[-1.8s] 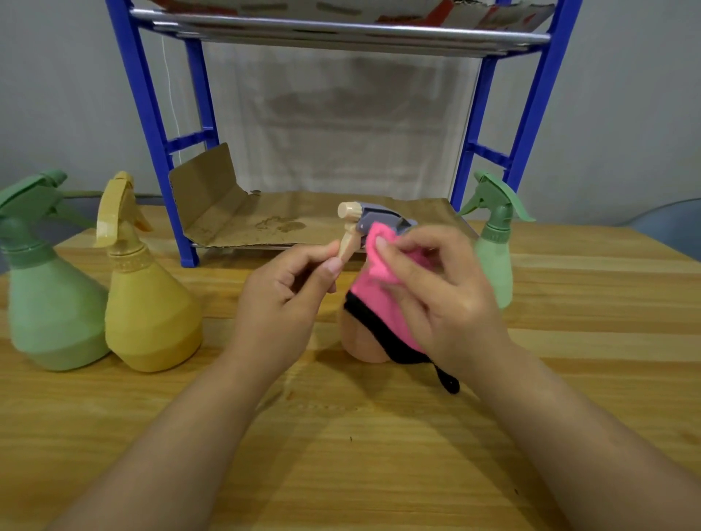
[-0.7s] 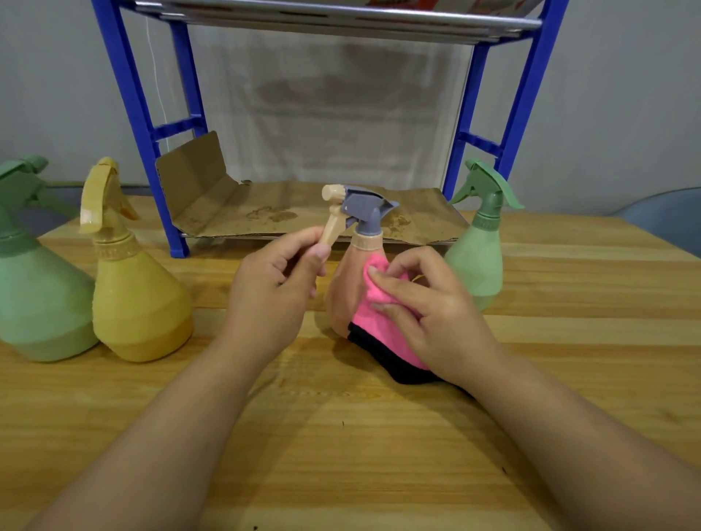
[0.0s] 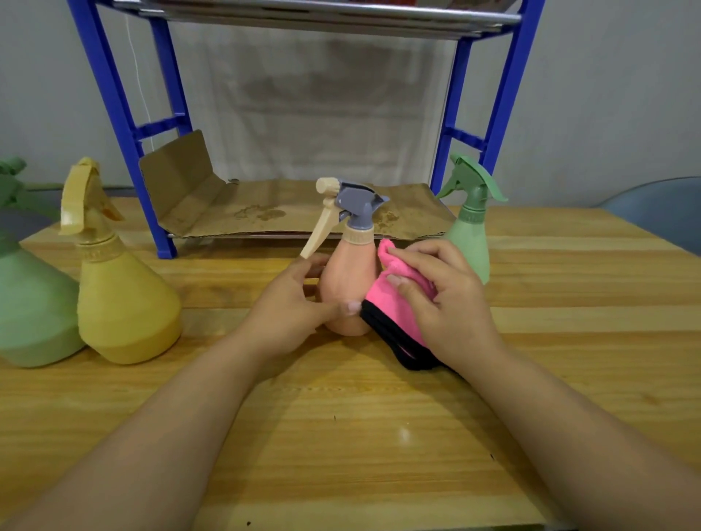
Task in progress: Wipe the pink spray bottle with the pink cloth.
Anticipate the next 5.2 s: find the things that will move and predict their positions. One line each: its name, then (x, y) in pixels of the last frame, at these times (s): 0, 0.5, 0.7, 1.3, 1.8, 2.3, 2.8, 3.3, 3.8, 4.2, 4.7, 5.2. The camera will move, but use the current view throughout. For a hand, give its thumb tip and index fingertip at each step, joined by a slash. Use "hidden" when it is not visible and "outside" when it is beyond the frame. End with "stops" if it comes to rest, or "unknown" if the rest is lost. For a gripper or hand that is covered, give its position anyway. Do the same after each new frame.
pink spray bottle: (352, 265) (350, 239) (353, 235) (347, 226) (347, 234) (335, 227) (342, 232) (339, 229) (342, 231) (334, 227) (339, 227) (334, 231)
pink cloth with black trim: (396, 307) (371, 277) (375, 267) (365, 262) (381, 261) (361, 261) (376, 261) (361, 262) (377, 260) (349, 259) (361, 263) (360, 264)
left hand: (361, 300)/(341, 251) (351, 271)/(351, 236) (366, 273)/(361, 237) (327, 251)/(344, 231) (329, 274)/(339, 244) (321, 250)/(316, 235) (339, 267)/(342, 239) (324, 249)/(347, 241) (336, 269)/(347, 249) (333, 251)/(334, 234) (334, 254)/(344, 243) (343, 266)/(348, 246)
right hand: (396, 272)/(391, 239) (361, 291)/(369, 224) (367, 275)/(377, 209) (354, 273)/(370, 204) (378, 245)/(378, 192) (351, 270)/(365, 199) (364, 257)/(367, 194) (357, 266)/(367, 199) (369, 251)/(367, 191) (341, 268)/(355, 198) (358, 259)/(370, 195) (354, 262)/(367, 194)

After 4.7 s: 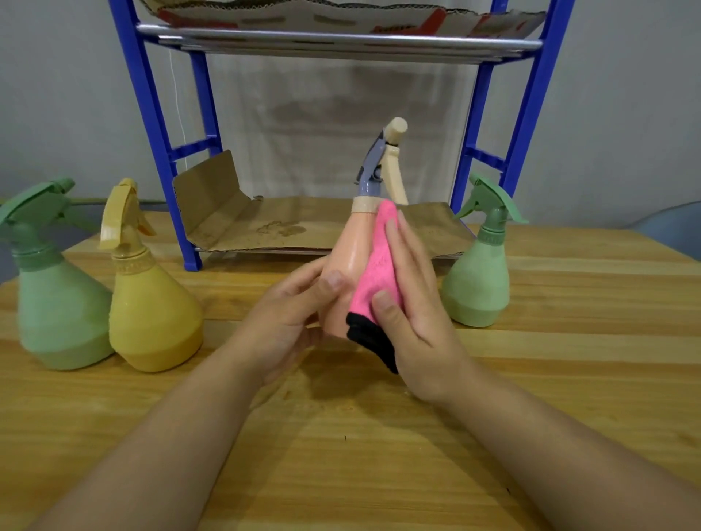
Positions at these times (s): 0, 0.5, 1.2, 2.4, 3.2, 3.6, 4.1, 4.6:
pink spray bottle: (355, 246) (350, 250) (351, 253) (343, 251) (361, 269) (369, 275) (388, 275) (418, 259)
pink cloth with black trim: (376, 282) (374, 284) (392, 287) (403, 313) (416, 296) (453, 307) (476, 312) (477, 313)
left hand: (349, 274)/(360, 262) (357, 285)/(364, 265) (344, 277)/(351, 263) (333, 280)/(350, 254) (372, 310)/(351, 243) (370, 290)/(356, 255) (390, 302)/(368, 267) (429, 280)/(395, 251)
right hand: (372, 279)/(386, 216) (368, 282)/(384, 215) (388, 271)/(380, 215) (400, 272)/(376, 247) (401, 249)/(402, 230) (428, 277)/(422, 254) (450, 281)/(446, 265) (453, 284)/(451, 270)

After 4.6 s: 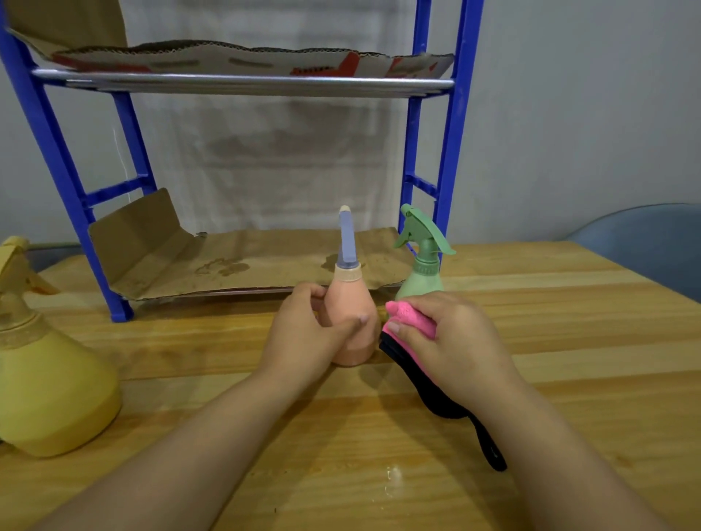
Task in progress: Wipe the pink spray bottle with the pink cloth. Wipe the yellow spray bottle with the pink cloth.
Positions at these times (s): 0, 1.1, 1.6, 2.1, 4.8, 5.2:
pink spray bottle: (350, 298) (284, 301) stops
yellow spray bottle: (33, 359) (33, 359) (36, 359) (165, 333) (216, 368) (208, 368)
pink cloth with black trim: (414, 348) (290, 385) (240, 371) (261, 347) (279, 332) (281, 351)
left hand: (366, 316)/(331, 289) (121, 389)/(107, 403) (51, 344)/(9, 311) (178, 337)/(180, 284) (201, 366)/(207, 327) (204, 344)/(200, 310)
right hand: (388, 320)/(387, 305) (246, 374)/(252, 322) (206, 360)/(201, 299) (239, 325)/(240, 271) (266, 304)/(269, 271) (268, 331)/(262, 296)

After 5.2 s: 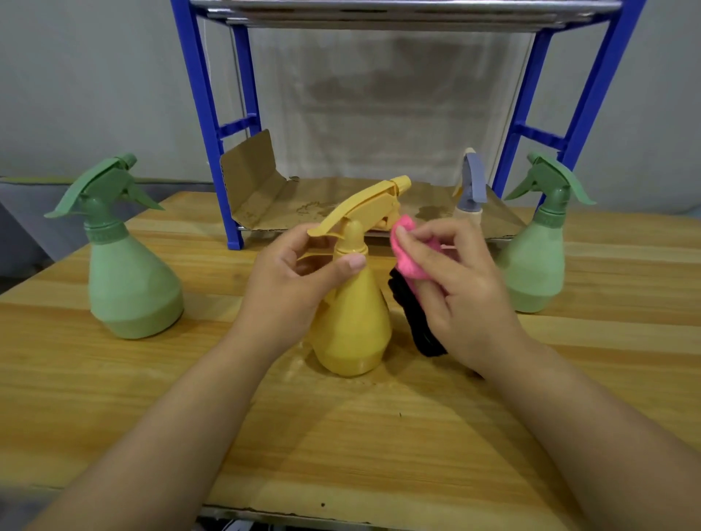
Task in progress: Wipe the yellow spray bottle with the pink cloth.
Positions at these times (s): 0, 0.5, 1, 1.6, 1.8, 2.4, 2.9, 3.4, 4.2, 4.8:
yellow spray bottle: (352, 285) (347, 285) (349, 284) (353, 280) (354, 275) (390, 288) (390, 274) (387, 280) (384, 268) (371, 233)
pink cloth with black trim: (414, 279) (421, 273) (431, 289) (429, 303) (437, 300) (401, 264) (354, 294) (408, 280) (431, 311) (404, 273)
left hand: (364, 259)/(354, 230) (350, 253)/(352, 231) (345, 250)/(355, 232) (376, 239)/(347, 159) (376, 217)/(372, 170) (365, 217)/(388, 221) (357, 214)/(378, 223) (356, 207)/(379, 211) (399, 312)/(374, 247) (381, 272)/(385, 232)
right hand: (405, 259)/(398, 227) (416, 243)/(418, 203) (416, 259)/(414, 210) (409, 268)/(403, 226) (419, 269)/(410, 227) (384, 236)/(389, 196) (345, 282)/(337, 261) (400, 249)/(402, 219) (411, 275)/(410, 240) (387, 284)/(397, 210)

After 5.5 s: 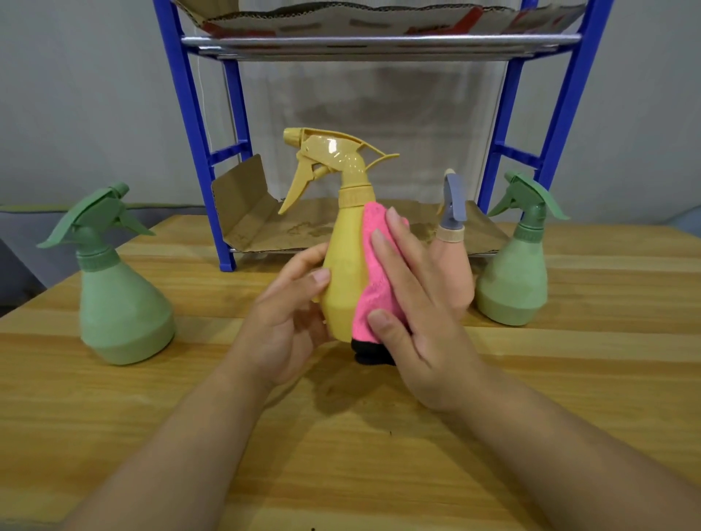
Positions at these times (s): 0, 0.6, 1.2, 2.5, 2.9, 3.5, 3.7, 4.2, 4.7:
yellow spray bottle: (352, 243) (347, 240) (362, 243) (355, 237) (337, 244) (346, 247) (344, 247) (358, 252) (354, 231)
pink cloth with black trim: (379, 285) (368, 281) (384, 276) (392, 276) (362, 282) (370, 277) (373, 277) (391, 283) (404, 290)
left hand: (333, 276)/(352, 250) (330, 274)/(344, 258) (353, 281)/(360, 250) (343, 267)/(357, 266) (347, 275)/(351, 251) (345, 283)/(354, 252) (354, 288)/(357, 252) (364, 290)/(375, 258) (348, 266)/(357, 239)
right hand: (366, 292)/(377, 222) (353, 292)/(371, 223) (382, 267)/(397, 206) (386, 260)/(380, 207) (340, 292)/(362, 217) (354, 275)/(373, 207) (359, 277)/(370, 205) (377, 265)/(381, 209) (404, 249)/(383, 222)

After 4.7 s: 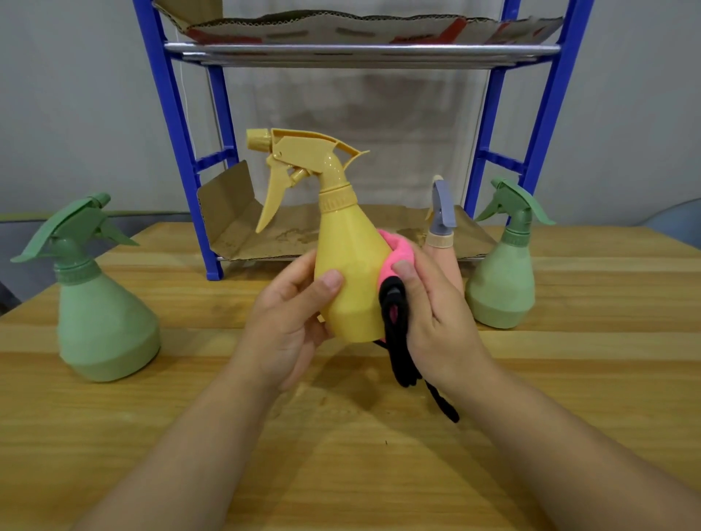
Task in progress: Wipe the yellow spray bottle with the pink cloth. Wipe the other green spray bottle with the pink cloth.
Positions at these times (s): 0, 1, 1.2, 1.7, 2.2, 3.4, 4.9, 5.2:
yellow spray bottle: (346, 241) (338, 240) (333, 242) (358, 264) (375, 261) (355, 251) stops
green spray bottle: (93, 298) (93, 298) (93, 298) (93, 298) (93, 298) (93, 298) (259, 292) (259, 298)
pink cloth with black trim: (396, 298) (382, 314) (393, 315) (444, 308) (447, 311) (285, 329) (341, 299) hidden
left hand: (341, 275)/(348, 247) (341, 291)/(332, 257) (347, 301)/(326, 254) (368, 304)/(334, 254) (375, 303)/(346, 270) (86, 316)/(32, 323) (280, 293)/(266, 241) (277, 294)/(274, 257)
right hand: (396, 257)/(374, 229) (356, 311)/(374, 234) (368, 314)/(371, 258) (420, 289)/(414, 243) (421, 294)/(417, 254) (229, 307)/(229, 278) (340, 274)/(337, 228) unknown

